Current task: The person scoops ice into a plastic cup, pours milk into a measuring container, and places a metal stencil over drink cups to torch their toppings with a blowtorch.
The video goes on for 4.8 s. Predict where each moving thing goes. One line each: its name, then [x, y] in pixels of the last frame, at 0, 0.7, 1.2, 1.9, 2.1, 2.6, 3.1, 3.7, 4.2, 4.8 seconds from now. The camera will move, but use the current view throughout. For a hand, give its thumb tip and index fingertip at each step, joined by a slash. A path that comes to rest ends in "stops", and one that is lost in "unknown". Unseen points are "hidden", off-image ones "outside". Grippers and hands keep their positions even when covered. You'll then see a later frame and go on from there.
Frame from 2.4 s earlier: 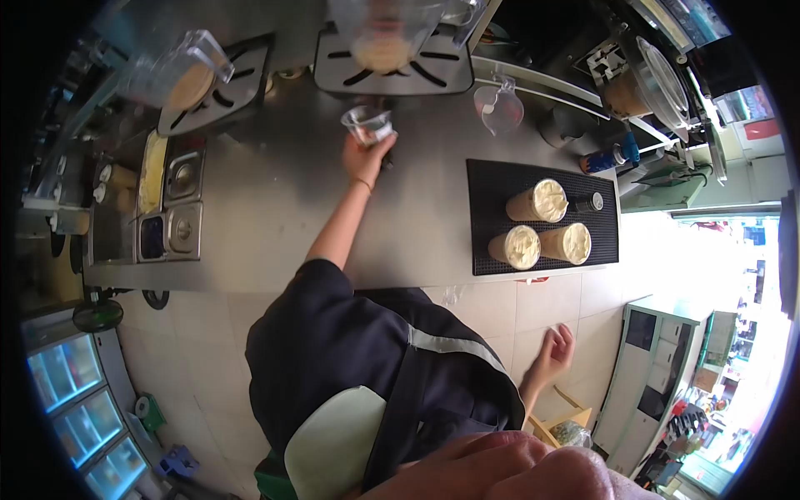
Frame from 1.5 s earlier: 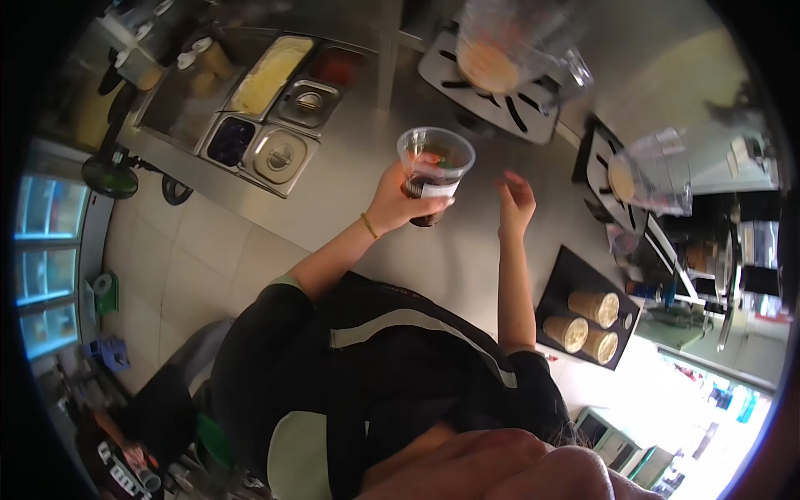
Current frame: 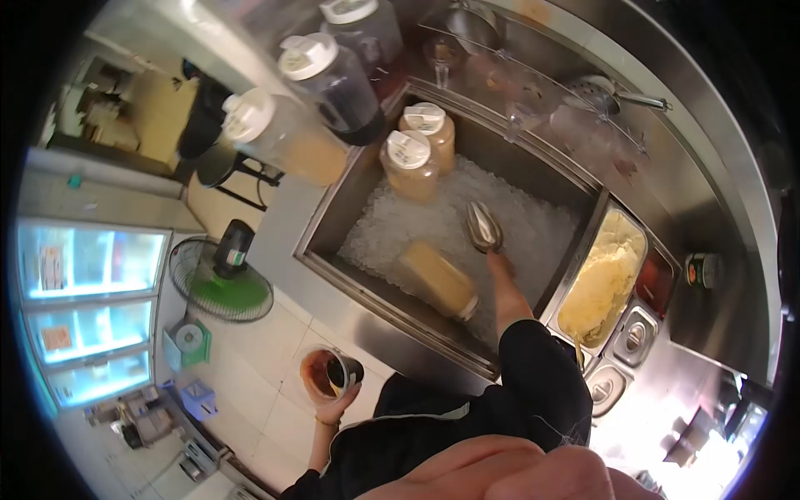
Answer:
clear plastic cup with dark pearls and syrup: [330, 372] [347, 244] [438, 224] [439, 210] [454, 204] [482, 219] [512, 260] [659, 415] [666, 413] [666, 413]
metal ice scoop: [484, 229] [480, 216] [496, 259] [516, 274] [500, 279] [494, 279] [494, 279] hidden hidden hidden
milk carton with red top: hidden hidden hidden hidden hidden hidden [725, 344] [725, 344] [706, 398] [672, 459]
left hand: [354, 382]/[317, 355] [363, 281]/[353, 229] [439, 248]/[445, 212] [443, 234]/[444, 195] [451, 219]/[450, 181] [481, 239]/[479, 201] [513, 272]/[490, 237] [646, 423]/[662, 395] [639, 418]/[657, 388] [689, 483]/[693, 480]
right hand: [487, 246]/[495, 256] [487, 229]/[488, 235] [517, 273]/[522, 277] [519, 305]/[526, 314] [499, 305]/[520, 302] [506, 481]/[517, 476] [550, 499]/[558, 495] [703, 402]/[705, 399] [723, 331]/[728, 338] [664, 453]/[667, 458]

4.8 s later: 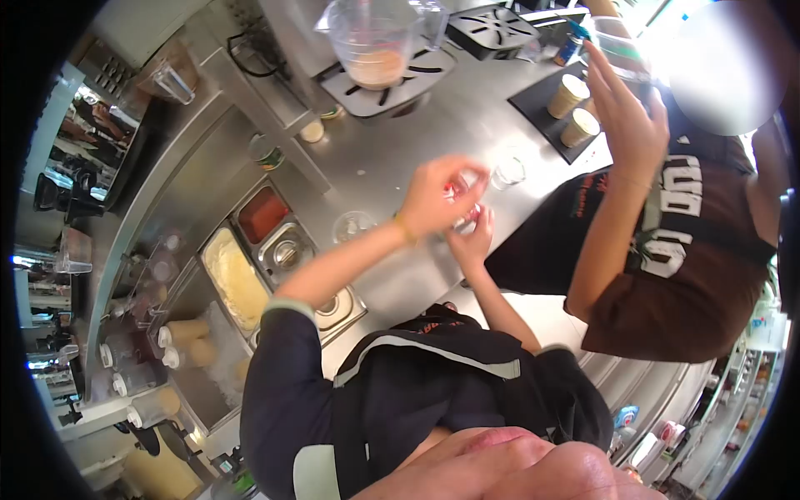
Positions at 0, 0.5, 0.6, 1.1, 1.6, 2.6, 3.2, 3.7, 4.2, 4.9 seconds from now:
milk carton with red top: [464, 203] [486, 248] [491, 250] [488, 251] [482, 255] [480, 256] [468, 250] [367, 265] [345, 253] [347, 277]
small clear measuring cup: hidden [525, 51] [525, 51] hidden hidden [522, 120] [402, 360] [331, 283] [311, 276] [316, 285]
left hand: [480, 185]/[483, 171] [526, 62]/[485, 59] [525, 55]/[486, 55] [533, 72]/[499, 67] [539, 61]/[514, 52] [510, 122]/[506, 114] [375, 381]/[422, 337] [323, 317]/[323, 258] [302, 304]/[302, 245] [312, 318]/[308, 253]
right hand: [445, 219]/[470, 205] [471, 264]/[494, 250] [474, 266]/[495, 251] [471, 276]/[498, 259] [466, 269]/[494, 258] [466, 271]/[495, 253] [457, 251]/[480, 237] [382, 258]/[371, 226] [364, 251]/[312, 259] [352, 284]/[313, 298]

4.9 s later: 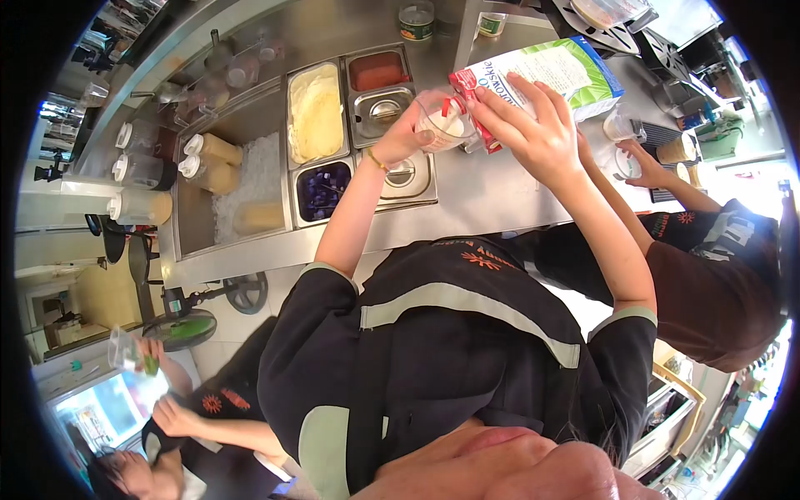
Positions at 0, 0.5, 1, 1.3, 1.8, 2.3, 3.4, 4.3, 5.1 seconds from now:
clear plastic cup with dark pearls and syrup: [471, 129] [471, 129] [471, 129] [471, 129] [471, 129] [471, 129] [493, 129] hidden hidden
milk carton with red top: [538, 90] [538, 90] [548, 99] [560, 109] [585, 173] [595, 158] stops
small clear measuring cup: [442, 120] [448, 123] [459, 117] [483, 113] [521, 151] [526, 151] [504, 115] [545, 177] [496, 117]
left hand: [434, 135]/[448, 93] [436, 138]/[454, 93] [454, 133]/[464, 85] [487, 130]/[484, 77] [521, 176]/[523, 135] [527, 174]/[531, 132] [514, 146]/[484, 111] [555, 110]/[552, 64] [524, 188]/[508, 142]
right hand: [504, 120]/[475, 99] [504, 122]/[474, 100] [523, 120]/[497, 90] [545, 125]/[540, 85] [579, 168]/[604, 171] [581, 178]/[601, 174] [512, 100]/[519, 102] [571, 170]/[563, 162] [593, 173]/[627, 175]

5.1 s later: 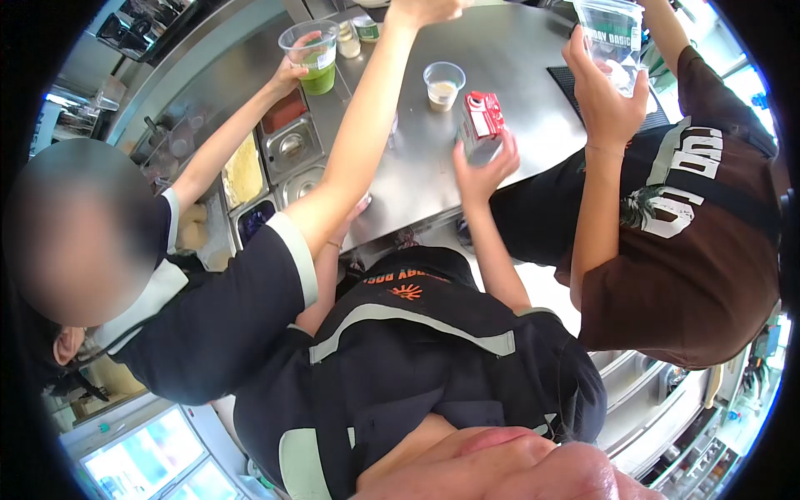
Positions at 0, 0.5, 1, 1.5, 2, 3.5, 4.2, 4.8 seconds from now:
clear plastic cup with dark pearls and syrup: hidden hidden [346, 236] [360, 269] [351, 268] [550, 363] [683, 251] [689, 131]
milk carton with red top: [480, 122] [478, 122] [474, 80] [393, 55] [401, 47] stops
plastic cup of green drink: [312, 57] [312, 57] [312, 57] [312, 57] [340, 155] outside [755, 322] hidden
left hand: [389, 185]/[357, 148] [386, 208]/[352, 175] [376, 257]/[337, 231] [380, 276]/[341, 252] [370, 272]/[327, 251] [561, 419]/[580, 386] [711, 291]/[720, 258] [741, 164]/[737, 130]
right hand: [462, 143]/[503, 130] [469, 116]/[476, 99] [469, 67]/[473, 49] [372, 34]/[386, 22] [379, 177]/[355, 136] outside/[611, 499] [748, 333]/[755, 299] unknown

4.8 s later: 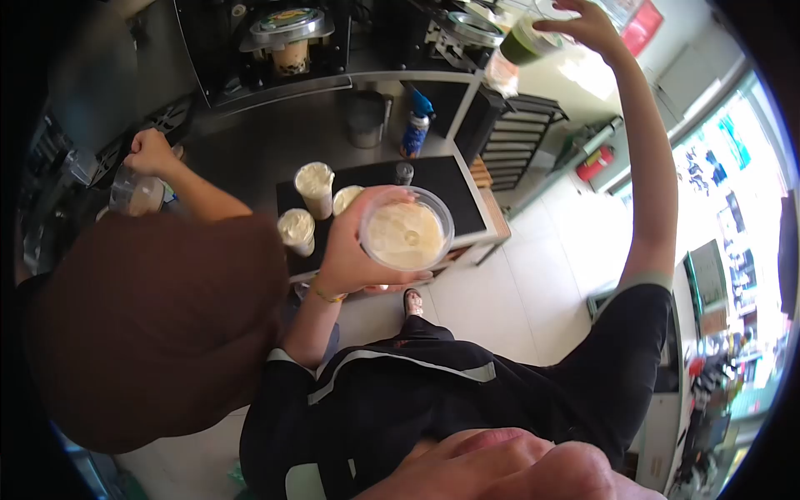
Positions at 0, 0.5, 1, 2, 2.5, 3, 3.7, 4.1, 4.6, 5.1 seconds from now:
clear plastic cup with dark pearls and syrup: [404, 230] [292, 59] [210, 37] [261, 30] [272, 81] hidden hidden hidden hidden hidden
plastic cup of green drink: [532, 36] [472, 36] hidden hidden [440, 34] stops
milk tea cup with green sealed lid: [290, 50] [302, 33] [311, 21] [449, 43] [438, 148] [433, 196] stops
metal-capped shaker: [404, 174] [404, 174] [404, 174] [404, 174] [404, 174] [402, 175] [347, 156] [357, 161] [376, 139] [381, 130]
cream-topped drink cup: [349, 203] [349, 203] [349, 203] [349, 203] [349, 203] [349, 203] [349, 203] [349, 203] [363, 192] [375, 173]
left hand: [421, 275]/[407, 196] [348, 23]/outside outside outside unknown
right hand: [546, 33]/[560, 7] [469, 20]/[467, 5] [278, 25]/[273, 6] [459, 71]/[427, 38] unknown

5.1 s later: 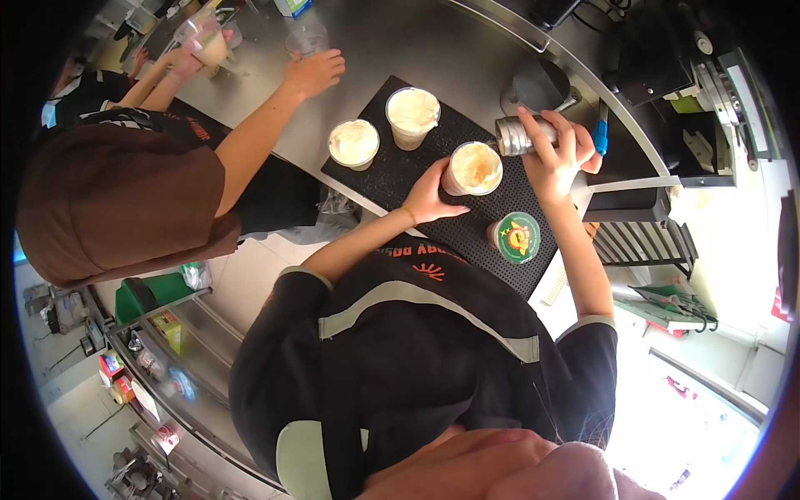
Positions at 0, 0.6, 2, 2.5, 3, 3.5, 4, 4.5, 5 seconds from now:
metal-capped shaker: [522, 135] [518, 151] [408, 50] [401, 53] [378, 104] [381, 133] [409, 128] [484, 155] [598, 203]
cream-topped drink cup: [354, 145] [354, 145] [406, 171] stops
left hand: [463, 208]/[454, 165] [353, 182]/[322, 164] [413, 193]/[401, 155] [358, 200]/[336, 170] [322, 197]/[306, 178] [308, 192]/[291, 176] [361, 214]/[356, 200] [470, 260]/[472, 218] [501, 262]/[511, 207]
right hand: [533, 144]/[515, 114] [537, 167]/[521, 142] [474, 72]/[446, 48] [467, 76]/[440, 51] [458, 128]/[432, 108] [456, 153]/[427, 132] [466, 136]/[439, 117] [503, 153]/[484, 125] [546, 189]/[563, 163]

